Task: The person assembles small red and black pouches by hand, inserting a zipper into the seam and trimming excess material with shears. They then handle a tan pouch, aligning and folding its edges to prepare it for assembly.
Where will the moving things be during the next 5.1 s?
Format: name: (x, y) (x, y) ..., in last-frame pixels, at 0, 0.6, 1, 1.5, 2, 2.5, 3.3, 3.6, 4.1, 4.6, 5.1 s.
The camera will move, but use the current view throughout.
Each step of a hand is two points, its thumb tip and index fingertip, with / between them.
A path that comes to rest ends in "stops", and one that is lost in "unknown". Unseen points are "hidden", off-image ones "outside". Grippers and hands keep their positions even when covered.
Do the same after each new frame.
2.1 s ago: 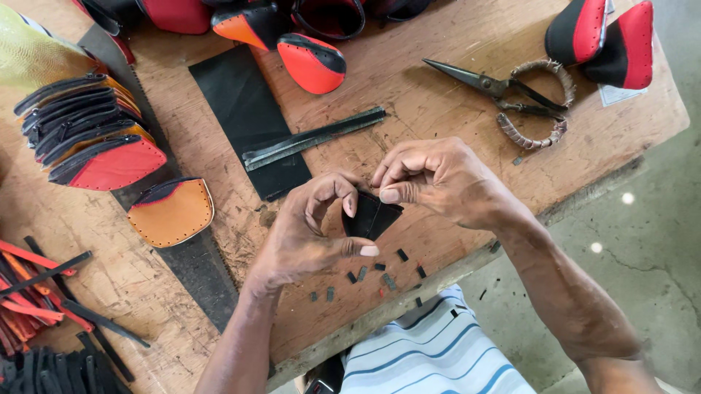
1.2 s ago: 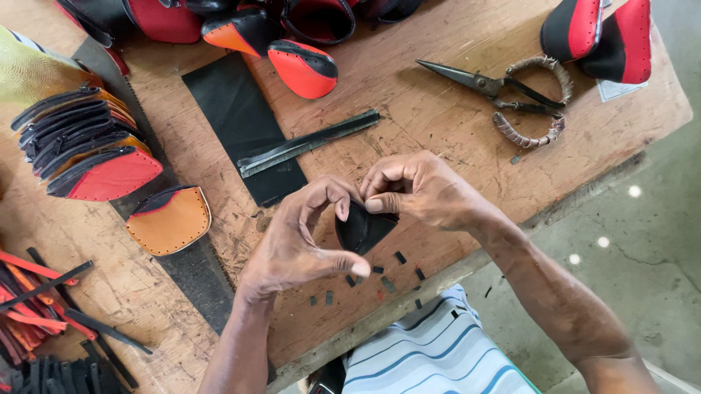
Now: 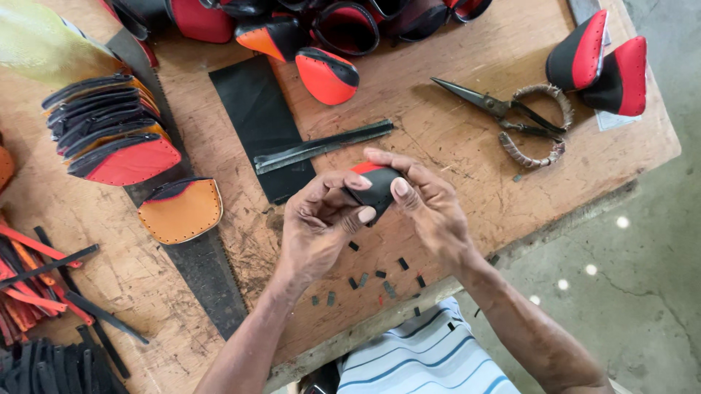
red and black leather pouch: (375, 188) (435, 181) (425, 181) (401, 178) (387, 169) (382, 163) (380, 167) (378, 164) (366, 174) (381, 170) (423, 190)
shears with wrapped handles: (508, 114) (508, 114) (465, 151) (477, 180) (441, 262) (441, 260) (447, 259) (455, 251) (473, 116) (481, 98) (481, 98)
left hand: (372, 214)/(363, 183) (421, 212)/(443, 186) (410, 195)/(420, 170) (387, 193)/(393, 164) (371, 183)/(374, 154) (365, 189)/(371, 160) (363, 198)/(372, 160) (360, 197)/(369, 155) (367, 196)/(355, 149) (371, 182)/(371, 153) (414, 201)/(402, 159)
right hand: (395, 185)/(375, 158) (509, 150)/(509, 109) (481, 175)/(495, 144) (483, 210)/(501, 187) (439, 296)/(433, 260) (427, 280)/(440, 272) (429, 274)/(445, 267) (437, 268)/(459, 261) (469, 140)/(493, 110) (400, 248)/(402, 195) (407, 223)/(412, 204)

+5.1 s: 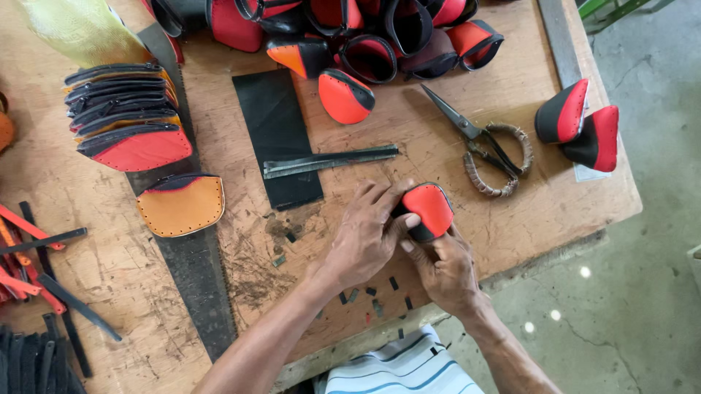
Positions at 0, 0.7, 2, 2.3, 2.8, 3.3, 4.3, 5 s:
red and black leather pouch: (425, 211) (412, 211) (397, 184) (392, 172) (420, 197) (426, 203) (426, 188) (406, 208)
left hand: (417, 220)/(410, 180) (345, 158)/(359, 168) (349, 160)/(360, 167) (369, 180)/(370, 168) (399, 213)/(399, 194) (368, 172)/(370, 168) (366, 174)/(369, 172) (401, 210)/(390, 178)
right hand: (406, 242)/(411, 224) (402, 255)/(391, 246) (383, 206)/(381, 195) (400, 201)/(390, 199) (418, 222)/(425, 199) (402, 242)/(409, 238) (425, 191)/(431, 170) (420, 177)/(435, 183)

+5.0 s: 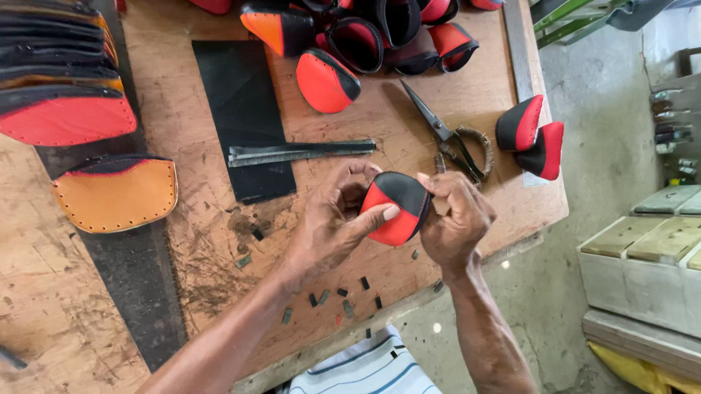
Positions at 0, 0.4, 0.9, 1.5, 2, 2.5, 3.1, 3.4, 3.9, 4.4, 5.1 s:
red and black leather pouch: (395, 208) (408, 201) (392, 194) (391, 202) (391, 199) (329, 234) hidden hidden hidden hidden hidden
tan leather pouch with punched edges: (115, 194) (115, 194) (115, 194) (115, 194) (115, 194) (115, 194) (115, 194) (115, 194) (166, 168) (340, 154) (328, 159)
left hand: (392, 210)/(379, 175) (399, 231)/(390, 170) (392, 205)/(381, 165) (396, 223)/(392, 162) (396, 221)/(384, 160) (319, 156)/(361, 169) (294, 174)/(340, 168) (316, 159)/(348, 160) (296, 155)/(329, 149) (338, 173)/(347, 152) (343, 185)/(342, 147)
right hand: (410, 177)/(426, 184) (408, 178)/(417, 180) (402, 171)/(415, 150) (399, 178)/(427, 187) (398, 180)/(410, 166) (353, 223)/(334, 197) (239, 235)/(208, 206) (145, 223)/(115, 170) (195, 204)/(193, 173) (368, 160)/(375, 137) (352, 181)/(359, 137)

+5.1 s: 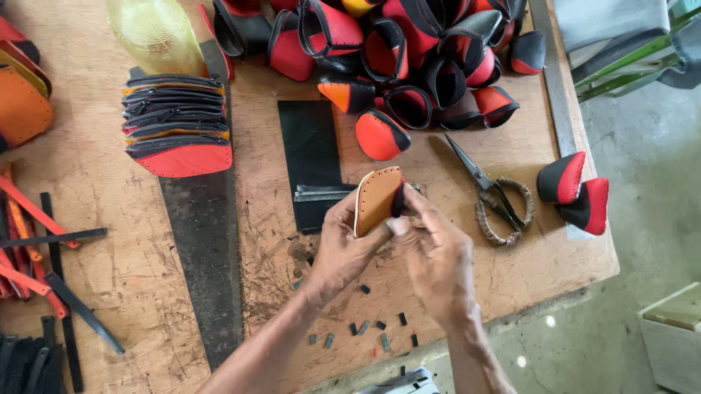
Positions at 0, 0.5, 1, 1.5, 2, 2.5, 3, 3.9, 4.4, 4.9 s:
tan leather pouch with punched edges: (379, 200) (401, 222) (407, 253) (409, 251) (385, 248) (383, 242) (385, 252) stops
left hand: (394, 225)/(394, 192) (391, 267)/(396, 197) (393, 234)/(381, 224) (397, 230)/(377, 232) (384, 211)/(380, 212) (401, 236)/(385, 215) (399, 249)/(388, 239) (402, 256)/(387, 245) (391, 261)/(385, 250) (390, 249)/(378, 234)
right hand: (401, 222)/(410, 185) (426, 222)/(413, 205) (421, 229)/(410, 227) (420, 227)/(411, 224) (433, 221)/(409, 201) (406, 250)/(407, 229) (413, 247)/(406, 235) (409, 244)/(407, 228) (413, 237)/(409, 230) (413, 225)/(414, 224)

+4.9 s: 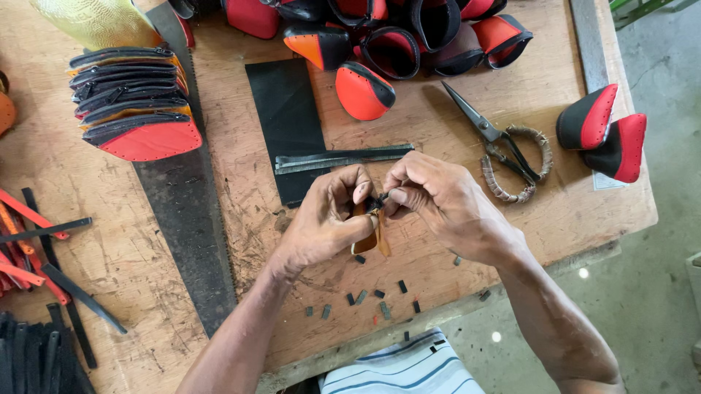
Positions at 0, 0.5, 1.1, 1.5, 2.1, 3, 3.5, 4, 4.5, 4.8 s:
tan leather pouch with punched edges: (371, 224) (370, 220) (388, 226) (388, 224) (382, 219) (382, 224) (380, 226) (378, 225) (384, 230) (385, 224)
left hand: (369, 220)/(353, 204) (369, 225)/(356, 197) (388, 223)/(387, 211) (386, 225)/(383, 207) (382, 225)/(372, 191) (382, 212)/(371, 189) (379, 231)/(367, 195) (374, 234)/(365, 199) (381, 238)/(372, 199) (384, 233)/(371, 197)
right hand: (390, 192)/(393, 191) (389, 213)/(381, 192) (412, 216)/(404, 211) (411, 220)/(401, 205) (396, 221)/(397, 210) (400, 219)/(395, 212) (396, 227)/(392, 216) (389, 223)/(388, 210) (399, 237)/(393, 215) (396, 229)/(394, 209)

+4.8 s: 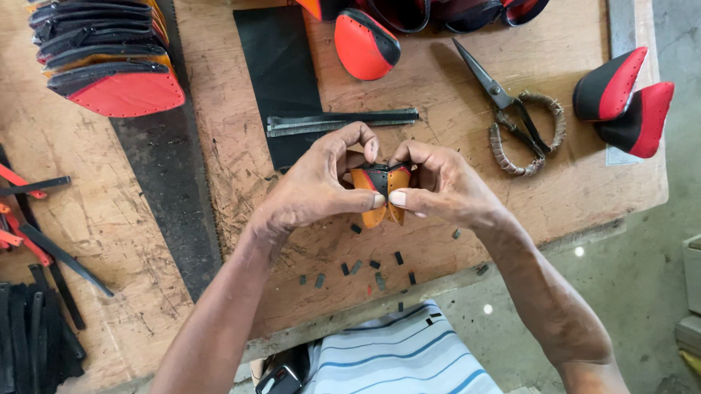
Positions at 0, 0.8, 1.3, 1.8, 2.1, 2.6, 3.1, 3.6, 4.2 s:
tan leather pouch with punched edges: (382, 193) (374, 187) (368, 186) (365, 182) (368, 185) (367, 196) (376, 207) stops
left hand: (381, 202)/(367, 162) (376, 199)/(351, 157) (366, 204)/(340, 159) (362, 201)/(335, 159) (368, 191)/(342, 159) (350, 185)/(356, 153) (368, 186)/(373, 180) (375, 195)/(375, 194) (369, 194)/(368, 194)
right hand: (394, 199)/(392, 178) (385, 203)/(382, 169) (383, 212)/(378, 167) (375, 205)/(374, 166) (384, 188)/(380, 163) (393, 158)/(390, 118) (398, 209)/(393, 187) (394, 196)/(396, 201) (381, 196)/(391, 198)

